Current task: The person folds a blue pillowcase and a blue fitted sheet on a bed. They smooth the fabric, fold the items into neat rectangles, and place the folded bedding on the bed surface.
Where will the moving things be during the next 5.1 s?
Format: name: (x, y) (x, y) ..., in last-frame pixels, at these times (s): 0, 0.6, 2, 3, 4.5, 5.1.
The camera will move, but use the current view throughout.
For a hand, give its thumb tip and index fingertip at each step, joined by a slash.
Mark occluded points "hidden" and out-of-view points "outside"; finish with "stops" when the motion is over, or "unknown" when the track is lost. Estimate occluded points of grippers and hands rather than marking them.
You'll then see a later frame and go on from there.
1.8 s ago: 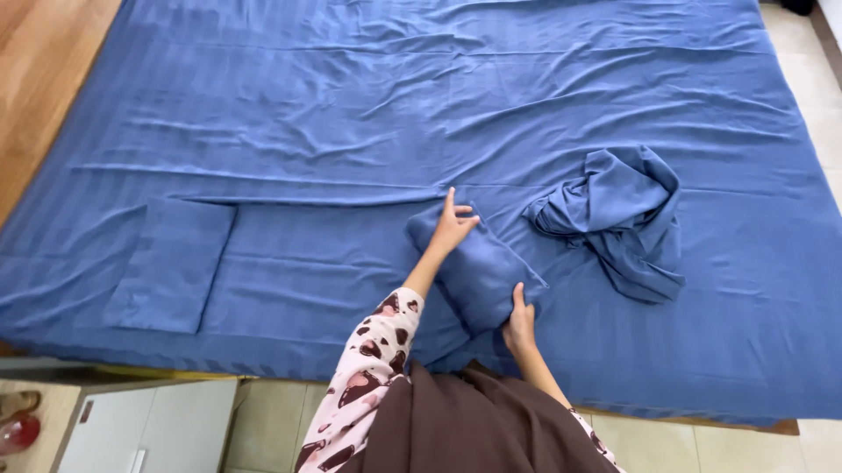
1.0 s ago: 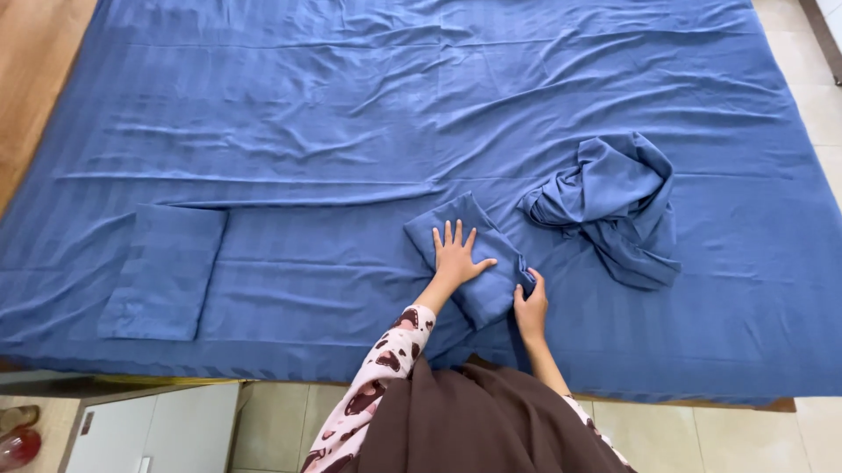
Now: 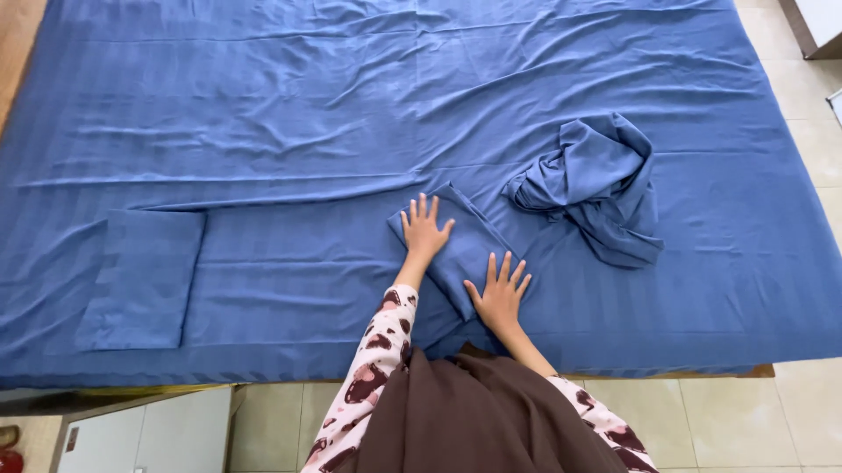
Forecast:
folded blue pillowcase: (459, 252) (440, 263) (195, 266) (184, 265) (172, 279) (172, 279)
left hand: (453, 223)/(438, 197) (407, 246)/(396, 238) (167, 318)/(162, 321) (172, 264)/(145, 253) (171, 266)/(140, 258) (170, 381)/(145, 387)
right hand: (466, 282)/(495, 254) (472, 292)/(505, 260) (189, 219)/(166, 200) (164, 251)/(147, 236) (390, 266)/(395, 244) (446, 252)/(457, 223)

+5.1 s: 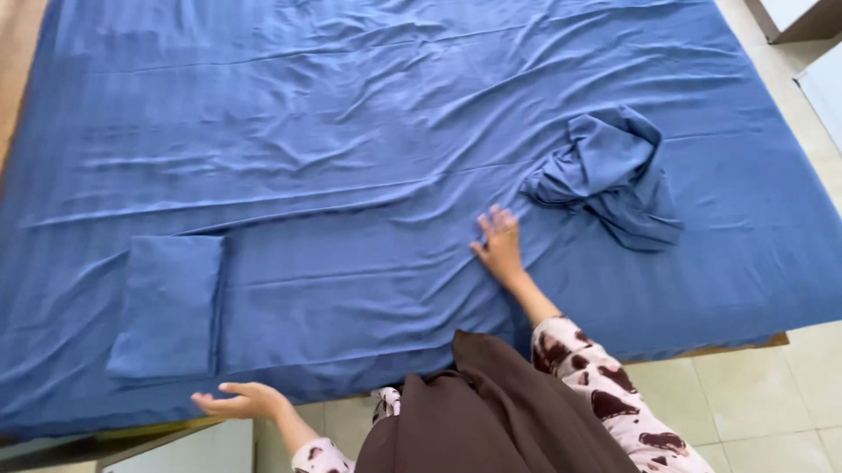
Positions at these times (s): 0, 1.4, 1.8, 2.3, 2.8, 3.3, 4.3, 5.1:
loose blue sheet: (608, 173) (533, 266) (511, 244) (518, 241) (536, 264) (512, 268) (570, 263) (519, 276)
left hand: (217, 386)/(192, 394) (477, 279)/(482, 270) (426, 264)/(430, 246) (478, 251)/(454, 223) (472, 245)/(468, 250) (468, 249)/(451, 241) (521, 291)/(516, 288) (425, 270)/(424, 272)
right hand: (472, 244)/(482, 216) (582, 254)/(585, 250) (630, 236)/(632, 230) (542, 301)/(559, 260) (653, 232)/(645, 234) (572, 272)/(582, 237) (775, 228)/(775, 227) (637, 236)/(652, 222)

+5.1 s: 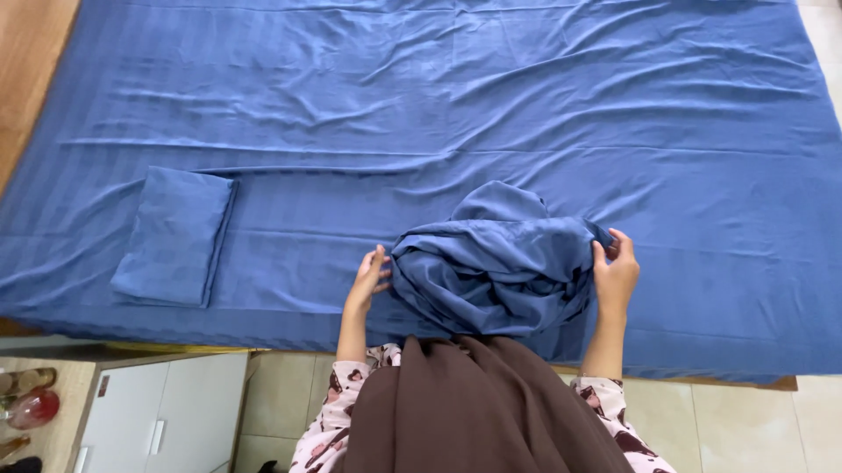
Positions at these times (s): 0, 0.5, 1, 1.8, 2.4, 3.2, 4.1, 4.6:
loose blue sheet: (491, 265) (499, 255) (487, 264) (479, 263) (475, 255) (482, 262) (447, 266) (481, 290)
left hand: (378, 247)/(383, 249) (371, 255)/(367, 250) (307, 230)/(296, 235) (329, 247)/(318, 241) (510, 294)/(503, 237) (459, 225)/(474, 232) (339, 224)/(304, 209) (443, 261)/(442, 259)
right hand: (596, 242)/(614, 230) (667, 228)/(678, 228) (679, 229)/(693, 229) (653, 224)/(662, 224) (564, 238)/(569, 231) (538, 272)/(566, 245) (521, 254)/(514, 247) (534, 268)/(525, 240)

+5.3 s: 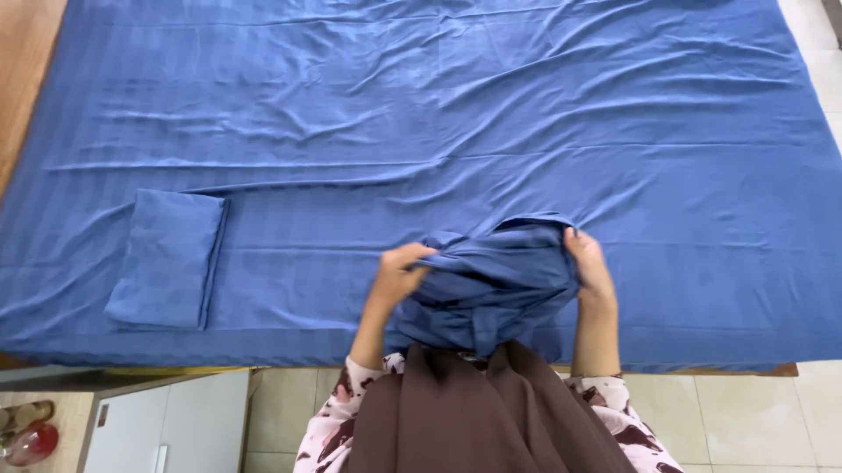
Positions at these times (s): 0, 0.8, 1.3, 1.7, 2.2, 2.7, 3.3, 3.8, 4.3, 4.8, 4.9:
loose blue sheet: (489, 282) (445, 248) (461, 251) (483, 286) (471, 283) (469, 282) (476, 284) (476, 283) (465, 285) (451, 290) (451, 289)
left hand: (434, 263)/(433, 252) (445, 244)/(435, 225) (416, 213)/(415, 211) (201, 245)/(210, 243) (305, 259)/(282, 250) (472, 290)/(470, 277) (470, 261)/(477, 238) (433, 223)/(425, 219) (283, 244)/(269, 256) (192, 306)/(183, 315) (194, 303)/(186, 311)
right hand: (571, 229)/(550, 231) (480, 265)/(489, 243) (571, 260)/(567, 259) (800, 291)/(773, 285) (638, 262)/(668, 249) (528, 280)/(527, 275) (567, 263)/(560, 267) (534, 290)/(552, 252) (530, 274)/(533, 249) (586, 258)/(591, 247) (594, 252)/(600, 237)

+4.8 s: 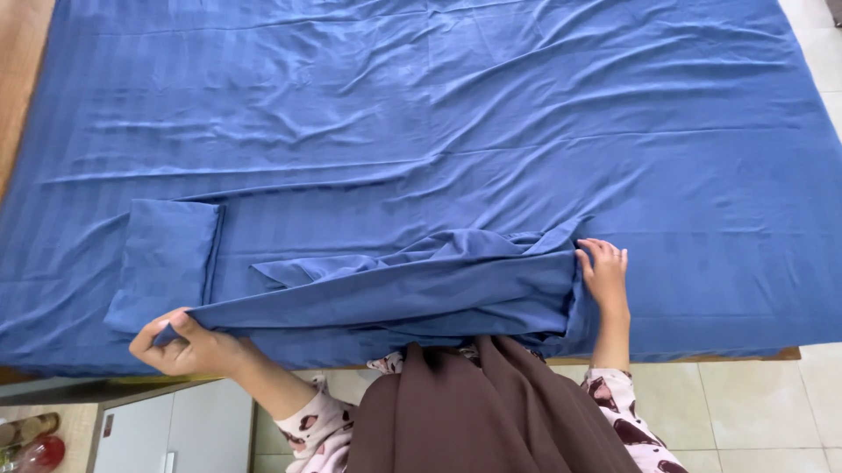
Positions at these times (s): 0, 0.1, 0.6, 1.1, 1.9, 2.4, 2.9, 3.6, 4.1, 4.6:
loose blue sheet: (441, 289) (441, 288) (447, 289) (450, 300) (472, 241) (495, 185) (468, 235) (470, 245) stops
left hand: (175, 316)/(167, 325) (177, 312)/(170, 320) (403, 305)/(361, 269) (445, 315)/(451, 307) (417, 212)/(410, 203) (303, 228)/(286, 233) (314, 290)/(288, 289) (300, 305)/(281, 298) (381, 207)/(364, 202) (358, 187)/(355, 193)
right hand: (577, 252)/(581, 240) (584, 245)/(590, 230) (538, 240)/(572, 220) (495, 288)/(517, 247) (549, 204)/(557, 185) (689, 241)/(703, 235) (634, 289)/(663, 284) (654, 315)/(665, 314) (533, 236)/(544, 224) (535, 238)/(546, 228)

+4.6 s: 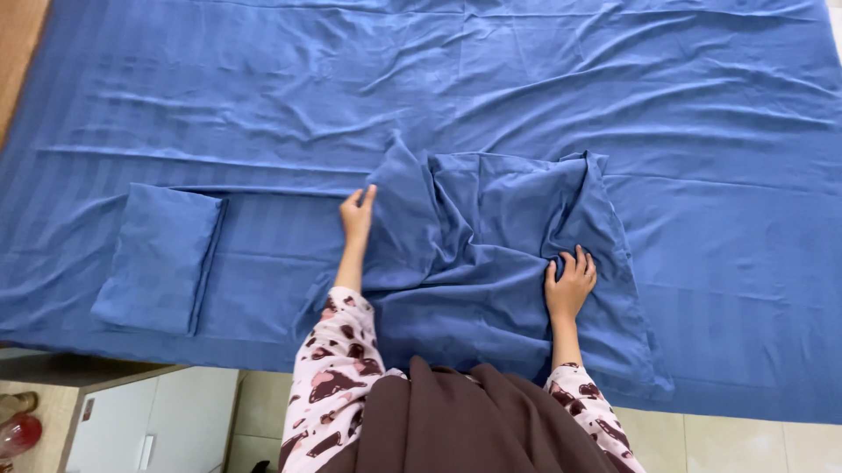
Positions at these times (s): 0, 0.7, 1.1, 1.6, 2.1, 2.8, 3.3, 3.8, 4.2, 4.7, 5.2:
loose blue sheet: (489, 263) (467, 268) (466, 262) (467, 296) (472, 291) (482, 297) (478, 300) (501, 328) (498, 299) (484, 301) (481, 302)
left hand: (372, 187)/(367, 192) (335, 180)/(319, 189) (293, 216)/(284, 219) (299, 268)/(271, 251) (322, 263)/(313, 257) (288, 270)/(281, 266) (311, 302)/(298, 280) (220, 326)/(214, 317) (271, 213)/(268, 208) (468, 282)/(462, 275) (475, 306)/(477, 295)
right hand: (552, 262)/(564, 252) (582, 200)/(612, 192) (625, 228)/(624, 234) (622, 300)/(642, 276) (577, 260)/(588, 257) (657, 297)/(674, 289) (639, 302)/(653, 298) (839, 384)/(827, 392) (771, 255)/(788, 259) (506, 284)/(516, 288) (482, 312)/(483, 305)

